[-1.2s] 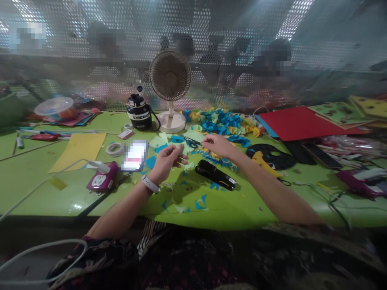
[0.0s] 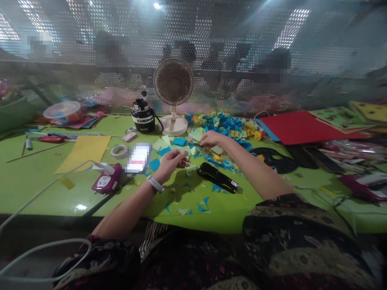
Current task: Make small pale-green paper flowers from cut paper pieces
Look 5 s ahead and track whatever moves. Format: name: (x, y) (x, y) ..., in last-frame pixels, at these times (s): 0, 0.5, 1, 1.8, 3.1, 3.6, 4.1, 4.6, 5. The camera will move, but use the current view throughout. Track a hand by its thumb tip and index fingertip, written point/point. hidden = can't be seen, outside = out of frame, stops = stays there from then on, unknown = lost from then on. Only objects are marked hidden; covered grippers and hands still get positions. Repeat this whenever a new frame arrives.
black-handled scissors: (197, 143) (205, 144) (202, 152) (204, 154) (206, 167) stops
small folded pale-green paper piece: (186, 152) (190, 155) (194, 158) (196, 159) (191, 154) stops
right hand: (199, 147)/(201, 145) (211, 151)/(210, 147) (203, 161)/(202, 157) (205, 163)/(200, 164) (202, 177)/(210, 174) (201, 177)/(208, 175) (201, 175)/(209, 176) stops

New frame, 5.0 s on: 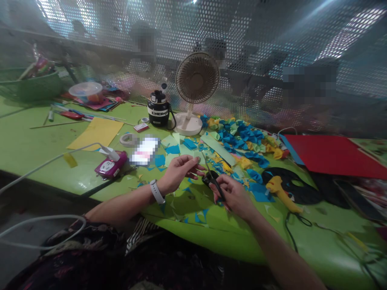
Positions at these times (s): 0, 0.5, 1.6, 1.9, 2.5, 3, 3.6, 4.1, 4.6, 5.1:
black-handled scissors: (212, 177) (213, 176) (213, 178) (213, 178) (213, 177) (215, 178) (226, 161) (221, 159) (217, 159) (209, 152)
small folded pale-green paper piece: (200, 160) (201, 160) (203, 164) (202, 163) (203, 164) (202, 164) (195, 156) (191, 153) (185, 149) (184, 150)
left hand: (202, 158)/(196, 165) (203, 159)/(197, 166) (203, 161)/(199, 165) (202, 160)/(199, 164) (203, 161)/(199, 166) (202, 160)/(198, 164) (195, 158)/(196, 152) (194, 154)/(190, 155) (191, 148)/(182, 147) (186, 153)/(186, 146)
right hand: (206, 185)/(217, 189) (206, 185)/(217, 188) (207, 186)/(217, 188) (207, 186)/(218, 188) (208, 185)/(218, 188) (209, 184)/(219, 187) (222, 165)/(229, 168) (223, 164)/(228, 166) (220, 164)/(225, 166) (211, 158)/(213, 160)

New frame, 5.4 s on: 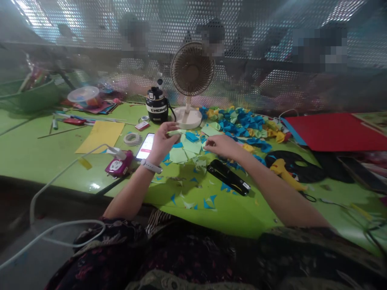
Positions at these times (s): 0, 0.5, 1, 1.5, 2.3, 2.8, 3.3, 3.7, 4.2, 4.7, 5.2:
small folded pale-green paper piece: (176, 132) (174, 134) (174, 135) (173, 135) (176, 137) (185, 144) (196, 147) (203, 157) stops
left hand: (180, 135)/(178, 127) (177, 137)/(178, 130) (179, 136)/(179, 131) (178, 136)/(178, 131) (181, 139)/(181, 135) (188, 148)/(188, 140) (197, 142)/(197, 151) (205, 152)/(203, 157) (204, 151)/(210, 155) (210, 161)/(212, 162) (210, 160)/(212, 161)
right hand: (204, 148)/(206, 148) (196, 152)/(197, 150) (182, 162)/(182, 157) (185, 157)/(184, 157) (186, 159)/(186, 160) (210, 146)/(209, 149) (216, 153)/(211, 154) (208, 162)/(202, 160) (211, 155)/(212, 159) stops

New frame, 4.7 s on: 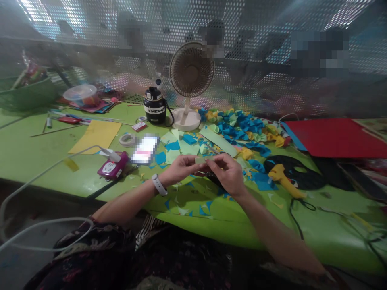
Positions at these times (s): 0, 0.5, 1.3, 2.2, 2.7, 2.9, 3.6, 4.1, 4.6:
left hand: (206, 166)/(208, 166) (206, 165)/(209, 166) (206, 163)/(200, 169) (204, 164)/(198, 166) (204, 165)/(197, 168) (202, 163)/(196, 165) (200, 157)/(199, 160) (201, 155)/(196, 161) (205, 162)/(199, 167)
right hand: (206, 160)/(211, 164) (207, 160)/(211, 164) (206, 159)/(213, 166) (206, 161)/(210, 167) (205, 166)/(211, 170) (209, 167)/(213, 169) (215, 156)/(219, 162) (211, 165)/(212, 163) (208, 167)/(204, 168)

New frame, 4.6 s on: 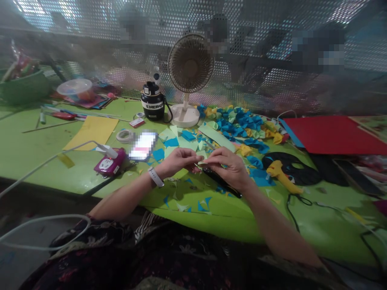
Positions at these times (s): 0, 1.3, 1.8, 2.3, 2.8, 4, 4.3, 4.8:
black-handled scissors: (212, 143) (212, 143) (212, 143) (212, 143) (212, 143) (217, 148) (222, 149) (212, 154)
small folded pale-green paper piece: (201, 159) (203, 161) (203, 160) (204, 161) (202, 161) (200, 153) (198, 149) (193, 141)
left hand: (204, 158)/(198, 164) (203, 162)/(205, 167) (204, 164)/(203, 167) (205, 166)/(204, 170) (207, 166)/(202, 171) (202, 153)/(196, 157) (200, 150)/(195, 154) (195, 142)/(190, 147)
right hand: (207, 163)/(203, 164) (204, 158)/(208, 162) (204, 159)/(207, 163) (205, 158)/(212, 164) (204, 159)/(211, 169) (222, 159)/(223, 156) (226, 157)/(228, 157) (209, 165)/(217, 163)

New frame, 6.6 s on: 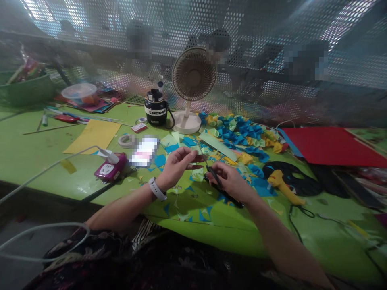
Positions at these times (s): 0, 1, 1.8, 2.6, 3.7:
black-handled scissors: (212, 173) (213, 173) (214, 172) (213, 172) (224, 156)
left hand: (199, 152)/(192, 156) (198, 151)/(194, 155) (198, 151)/(194, 155) (197, 150)/(192, 154) (193, 146)/(190, 150)
right hand: (202, 176)/(211, 176) (204, 175)/(214, 177) (205, 173)/(215, 178) (204, 175)/(214, 178) (218, 159)/(229, 163)

